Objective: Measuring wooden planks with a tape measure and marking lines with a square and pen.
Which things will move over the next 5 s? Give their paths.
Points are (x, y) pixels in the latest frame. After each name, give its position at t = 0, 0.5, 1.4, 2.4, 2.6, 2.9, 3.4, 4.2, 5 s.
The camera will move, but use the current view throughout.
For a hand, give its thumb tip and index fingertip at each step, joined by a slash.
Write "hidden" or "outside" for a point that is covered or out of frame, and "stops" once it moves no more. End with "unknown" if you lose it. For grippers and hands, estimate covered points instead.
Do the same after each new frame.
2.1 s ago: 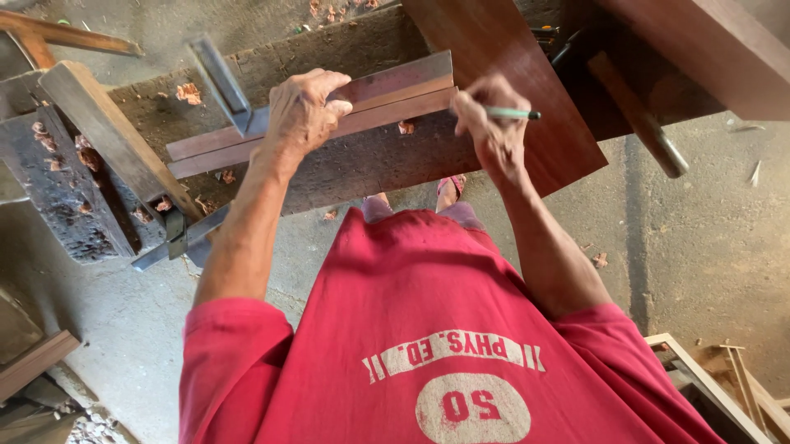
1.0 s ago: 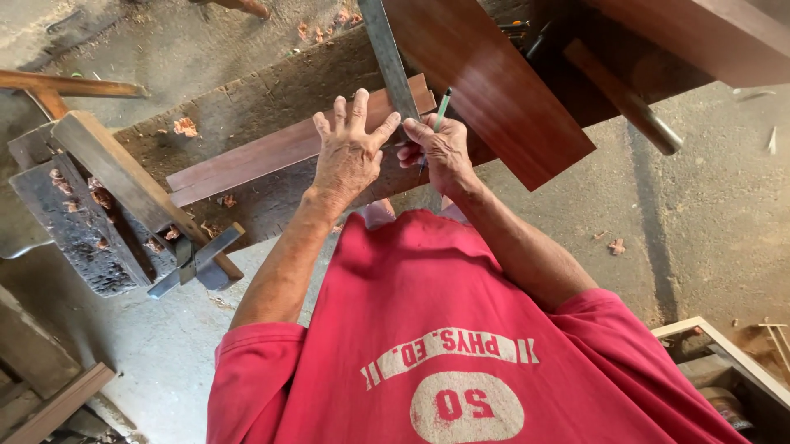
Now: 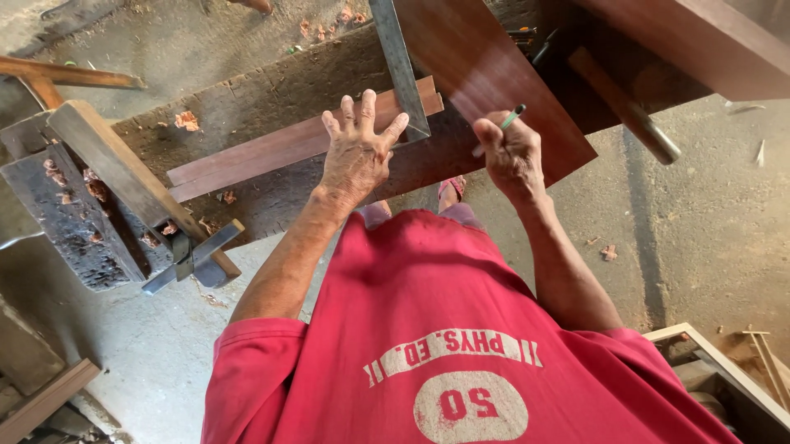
metal try square: (402, 76) (397, 73) (391, 70) (547, 121) (501, 83) (461, 88) (450, 82) (476, 99) (476, 99)
green and white pen: (504, 125) (448, 106) (437, 107) (542, 186) (639, 160) (542, 59) (555, 55) (575, 49) (566, 169)
yellow tape measure: (523, 38) (523, 38) (523, 38) (523, 38) (523, 38) (523, 38) (523, 38) (555, 57) (534, 219)
left hand: (388, 149)/(404, 116) (378, 149)/(404, 116) (377, 145)/(398, 121) (494, 193)/(510, 172) (472, 166)/(481, 146) (471, 179)/(464, 145) (464, 170)/(457, 145) (549, 126)/(542, 80) (558, 234)/(531, 166)
right hand: (479, 128)/(475, 132) (427, 102)/(427, 88) (428, 107)/(427, 100) (538, 194)/(537, 189) (611, 158)/(612, 167) (551, 82)/(547, 46) (525, 89)/(535, 61) (555, 69)/(566, 50) (542, 198)/(531, 179)

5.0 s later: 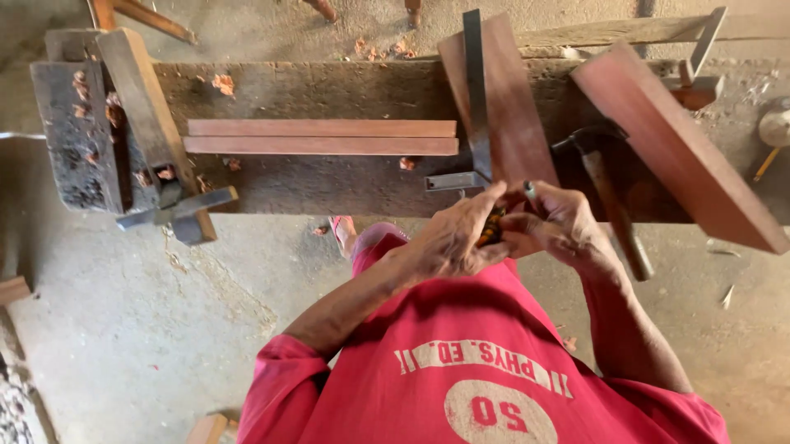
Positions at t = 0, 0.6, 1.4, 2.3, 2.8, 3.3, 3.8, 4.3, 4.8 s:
green and white pen: (532, 197) (363, 200) (476, 61) hidden hidden hidden (518, 54) (527, 54) (471, 52)
yellow tape measure: (491, 227) (299, 208) (303, 97) (327, 94) (333, 95) (311, 82) (342, 91) (345, 93) (301, 85)
left hand: (510, 251)/(502, 182) (328, 221)/(328, 199) (179, 104)/(185, 99) (195, 103)/(198, 96) (201, 100)/(204, 95) (197, 98)/(198, 95) (219, 101)/(232, 108) (220, 103)/(234, 107) (216, 98)/(222, 99)
right hand: (505, 217)/(502, 200) (356, 216)/(359, 214) (476, 56)/(478, 62) unknown

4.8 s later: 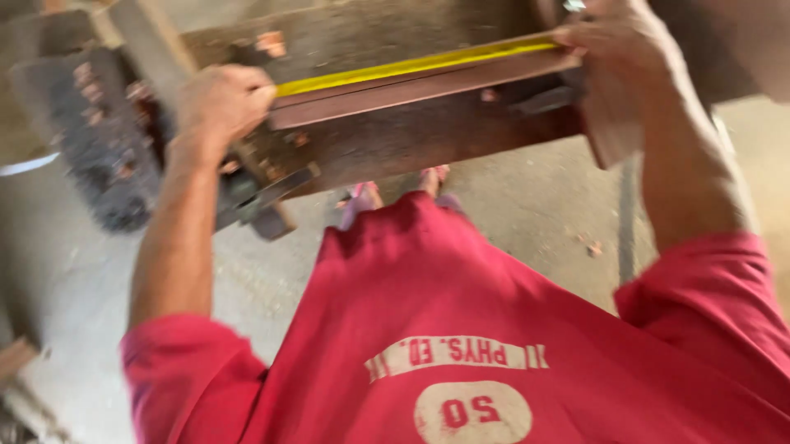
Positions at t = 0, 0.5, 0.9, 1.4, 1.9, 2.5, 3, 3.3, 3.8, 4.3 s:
green and white pen: (574, 6) hidden hidden hidden hidden (522, 261) stops
yellow tape measure: (410, 67) (410, 67) (409, 71) (413, 68) (412, 73) (390, 76) (372, 81) (367, 79) (365, 83) (366, 86)
left hand: (267, 90)/(269, 88) (269, 93)/(268, 91) (269, 92)/(268, 91) (271, 92)/(271, 91) (274, 93)/(269, 86) (291, 85)/(280, 76) (277, 91)/(268, 83) (268, 87)/(260, 81) stops
right hand: (570, 28)/(571, 31) (568, 30)/(564, 45) (562, 34)/(558, 48) (559, 32)/(557, 37) unknown

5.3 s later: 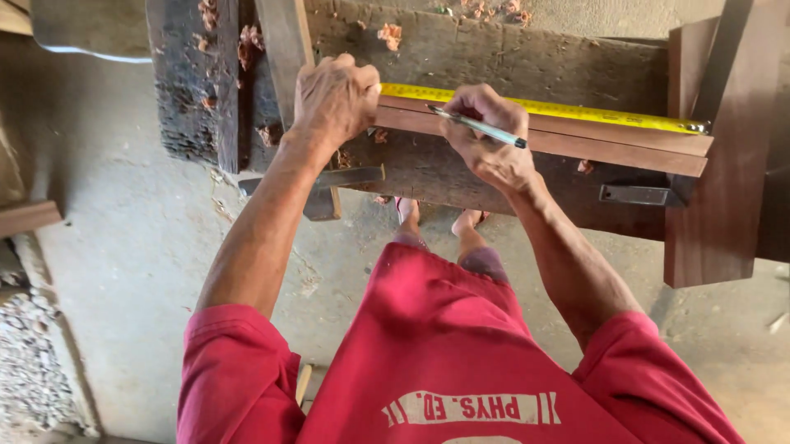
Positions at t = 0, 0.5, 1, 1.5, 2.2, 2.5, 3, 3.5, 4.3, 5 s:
metal try square: (706, 111) (706, 111) (706, 111) (706, 111) (706, 111) (706, 111) (706, 111) (706, 111) (706, 111) (725, 156)
green and white pen: (479, 126) (439, 108) (441, 103) (439, 102) (438, 98) (431, 100) (418, 95) (423, 94) (589, 163) (716, 215)
yellow tape measure: (537, 109) (508, 92) (504, 87) (501, 86) (502, 83) (501, 80) (501, 78) (507, 77) (641, 202) (458, 189)
left hand: (365, 83)/(360, 99) (363, 91)/(361, 91) (367, 89)/(364, 87) (366, 88)/(363, 86) (366, 86)/(363, 82) (365, 87)/(363, 84) (371, 90)/(365, 81) (374, 90)/(368, 78) (467, 249)/(466, 218) (498, 214)/(492, 174)
right hand: (448, 123)/(455, 112) (411, 98)/(415, 95) (412, 94)/(415, 93) (410, 94)/(412, 91) (410, 88)/(413, 87) (403, 89)/(405, 89) (387, 87)/(391, 87) (390, 85)/(396, 84) (628, 287)/(620, 281) (680, 197)/(683, 211)

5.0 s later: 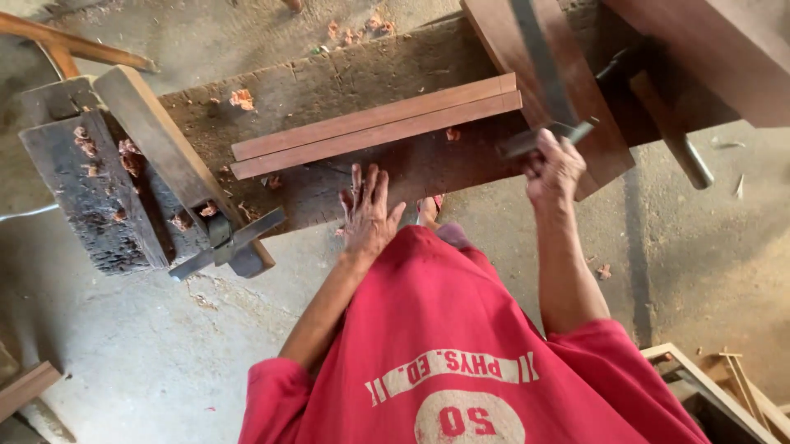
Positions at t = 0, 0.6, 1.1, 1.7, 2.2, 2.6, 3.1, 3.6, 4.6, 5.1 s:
metal try square: (549, 86) (381, 135) (294, 158) (277, 124) (267, 127) (267, 128) (259, 128) (261, 127) (283, 149) (278, 148)
green and white pen: (574, 136) (500, 184) (413, 144) (404, 125) (388, 115) (388, 116) (380, 118) (383, 116) (261, 112) (259, 113)
yellow tape measure: (358, 197) (372, 184) (372, 184) (372, 184) (372, 184) (372, 184) hidden hidden hidden hidden
left hand: (407, 205)/(384, 173) (454, 215)/(448, 191) (396, 213)/(384, 186) (352, 153)/(355, 111) (353, 140)/(372, 109) (355, 140)/(372, 110) (358, 139)/(373, 111) (360, 141)/(374, 111) (371, 151)/(380, 115) (369, 151)/(380, 116)
right hand: (543, 132)/(550, 142) (474, 208)/(467, 197) (395, 172)/(393, 168) (377, 143)/(382, 148) (366, 136)/(371, 139) (365, 136)/(370, 138) (358, 139)/(364, 147) (362, 137)/(367, 140) (247, 117)/(264, 116) (250, 119)/(269, 119)

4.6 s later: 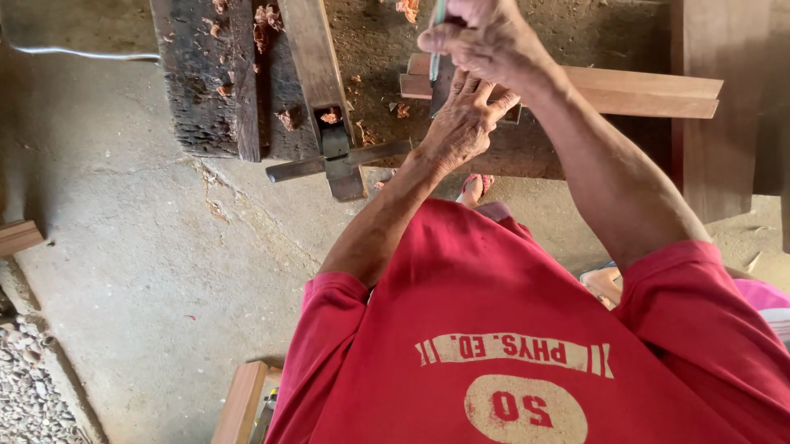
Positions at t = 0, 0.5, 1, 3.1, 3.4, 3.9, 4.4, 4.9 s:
metal try square: (442, 84) (441, 86) (446, 55) (438, 53) (448, 45) (458, 46) stops
green and white pen: (437, 35) (426, 34) (449, 15) hidden (574, 25) (589, 45) (588, 36) (534, 30)
right hand: (422, 34)/(435, 40) (414, 37)/(433, 45) (463, 5)/outside unknown

